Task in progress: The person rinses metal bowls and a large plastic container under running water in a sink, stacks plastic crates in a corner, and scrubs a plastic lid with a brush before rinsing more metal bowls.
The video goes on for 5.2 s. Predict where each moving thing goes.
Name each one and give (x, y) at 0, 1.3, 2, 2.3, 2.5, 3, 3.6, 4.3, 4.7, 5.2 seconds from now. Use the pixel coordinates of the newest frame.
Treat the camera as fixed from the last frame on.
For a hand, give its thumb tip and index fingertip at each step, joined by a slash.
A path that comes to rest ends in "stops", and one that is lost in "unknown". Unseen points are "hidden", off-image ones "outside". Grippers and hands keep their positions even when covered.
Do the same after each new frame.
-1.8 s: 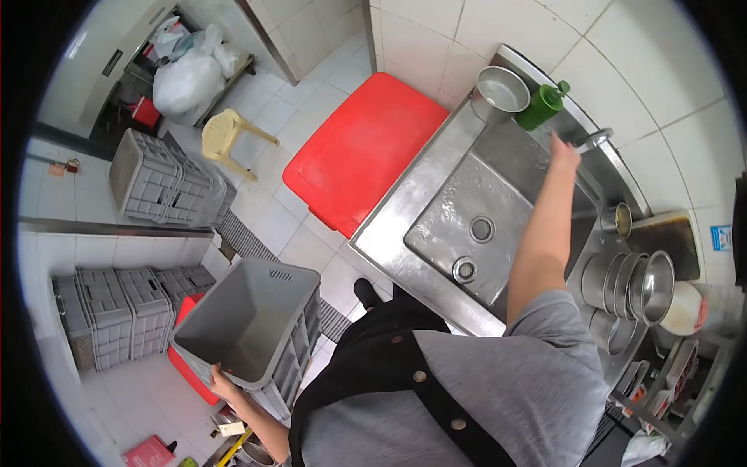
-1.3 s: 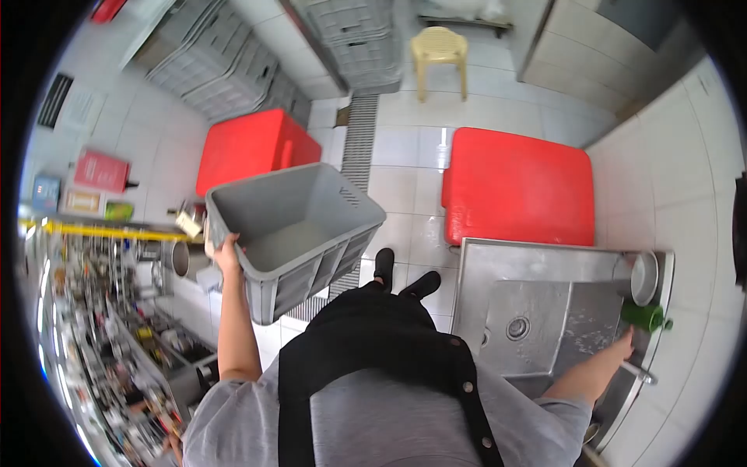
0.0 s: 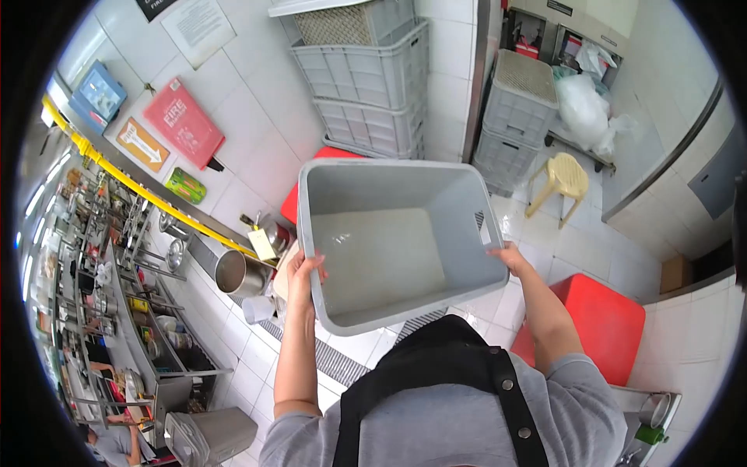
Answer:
gray plastic tub: (397, 245) (380, 187) (359, 179) stops
white plastic lid: (321, 4) (321, 4) (321, 4) (321, 4) (321, 4) (321, 4) outside outside outside (329, 73)
left hand: (320, 256)/(319, 254) (324, 177)/(313, 172) (372, 201)/(367, 188) (359, 173)/(356, 163) (387, 178)/(385, 168) (445, 102)/(442, 90) outside/(318, 6) outside outside (284, 77)/(265, 92)
right hand: (487, 252)/(489, 247) (440, 192)/(444, 190) (387, 224)/(396, 221) (436, 263)/(444, 267) (496, 332)/(503, 335) (525, 322)/(524, 326) (571, 258)/(567, 258) (529, 202)/(527, 205) (529, 193)/(527, 196) (533, 188)/(533, 192)

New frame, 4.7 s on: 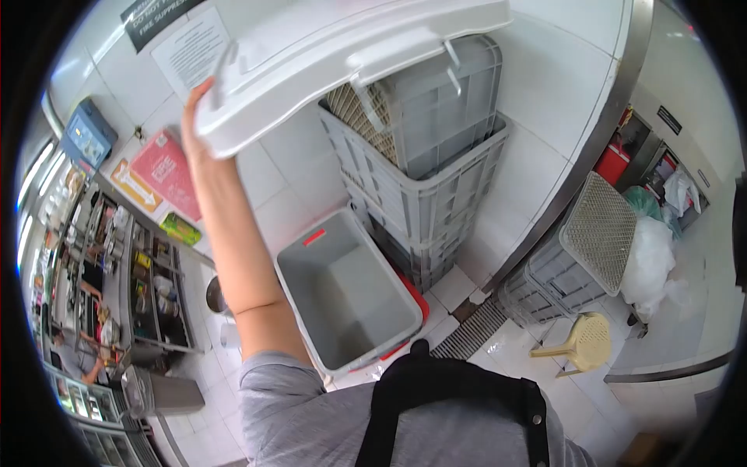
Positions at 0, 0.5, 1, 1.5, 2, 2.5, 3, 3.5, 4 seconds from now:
white plastic lid: (344, 58) (255, 298) (303, 287) (331, 282) (325, 280) (330, 277) (325, 290) (323, 290) (313, 288)
left hand: (206, 82)/(220, 74) (171, 368)/(167, 349) (300, 321)/(284, 308) (310, 311)/(301, 301) (327, 321)/(317, 313) (337, 335)/(333, 330) (340, 344)/(331, 342) (342, 310)/(329, 315) (566, 268)/(560, 281)
right hand: (521, 380)/(518, 381) (534, 366)/(533, 368) (523, 376)/(523, 376) (533, 421)/(531, 420) (535, 396)/(534, 395) (529, 394)/(529, 395) (509, 367)/(512, 369) (576, 333)/(574, 335) (642, 218)/(644, 223)

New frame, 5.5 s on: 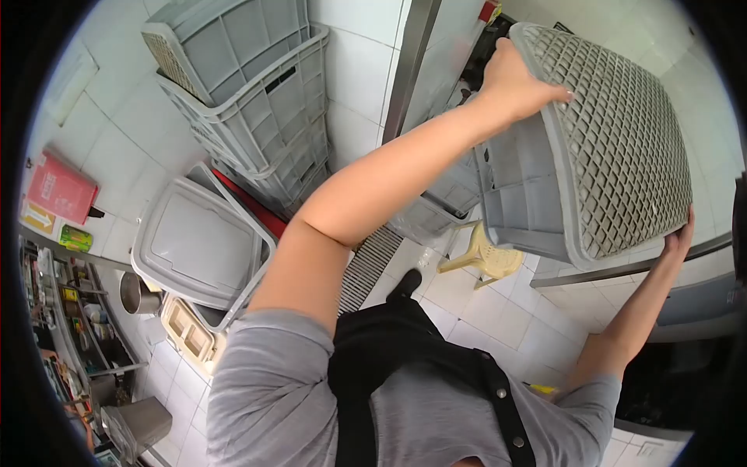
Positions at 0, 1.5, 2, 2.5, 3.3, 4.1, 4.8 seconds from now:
gray lattice-bottom crate: (589, 152) hidden outside (193, 7) outside (199, 9) (193, 12)

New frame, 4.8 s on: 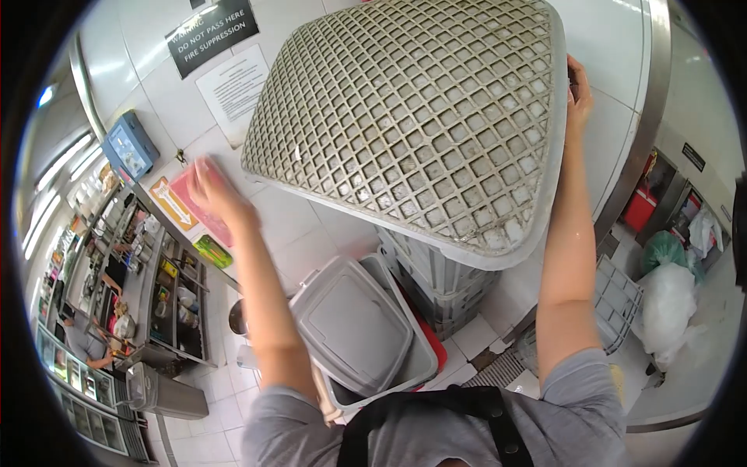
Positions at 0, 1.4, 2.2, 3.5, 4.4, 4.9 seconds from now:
gray lattice-bottom crate: (414, 128) (403, 105) (426, 108) (391, 132) (411, 153) (403, 135)
left hand: (201, 167)/(194, 163) (324, 139)/(346, 142) (342, 132)/(365, 124) (289, 170)/(317, 160) (282, 200)/(314, 186) (284, 150)/(321, 139)
right hand: (557, 77)/(562, 55) (491, 31)/(521, 20) (544, 80)/(545, 87) (541, 102)/(525, 108) (600, 151)/(580, 153) (593, 151)/(570, 152)

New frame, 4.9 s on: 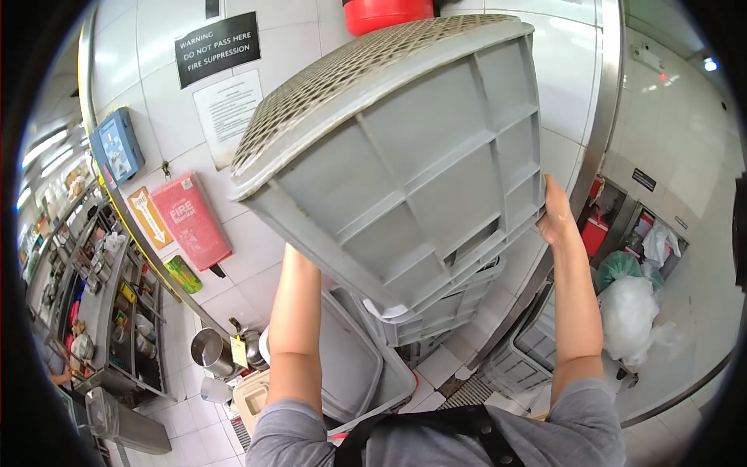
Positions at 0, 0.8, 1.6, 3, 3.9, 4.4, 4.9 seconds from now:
gray lattice-bottom crate: (397, 163) (459, 180) (428, 208) (404, 192) (429, 191) (406, 181) (406, 181)
left hand: (291, 168)/(319, 164) (326, 135)/(353, 136) (338, 176)/(353, 186) (443, 304)/(403, 286) (367, 263)/(368, 274) (359, 273)/(364, 281) (320, 278)/(315, 256)
right hand: (544, 174)/(526, 177) (551, 233)/(534, 229) (518, 242)/(512, 246) (486, 207)/(475, 209) (471, 263)/(461, 266) (470, 259)/(468, 265) (491, 412)/(501, 408)

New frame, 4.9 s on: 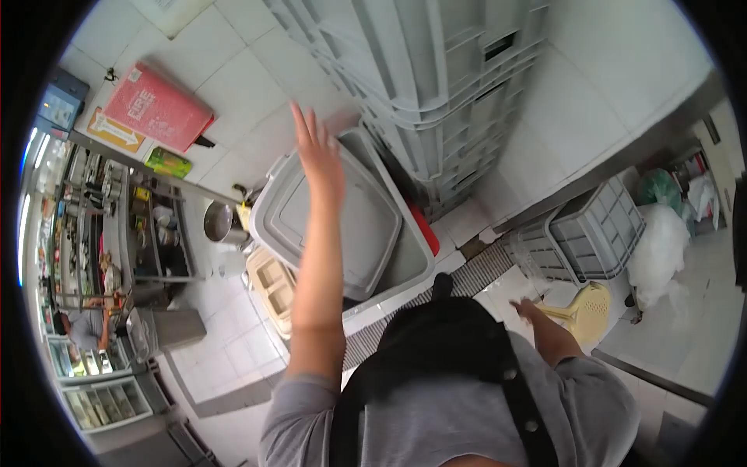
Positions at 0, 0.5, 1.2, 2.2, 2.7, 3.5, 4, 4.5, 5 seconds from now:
left hand: (292, 147)/(293, 109) (318, 64)/(305, 58) (332, 106)/(341, 122) (375, 117)/(385, 128) (377, 115)/(385, 133) (375, 107)/(381, 127) (370, 117)/(377, 137) (379, 119)/(376, 128) (390, 218)/(396, 209)
right hand: (508, 303)/(519, 299) (490, 264)/(496, 251) (509, 191)/(508, 199) unknown

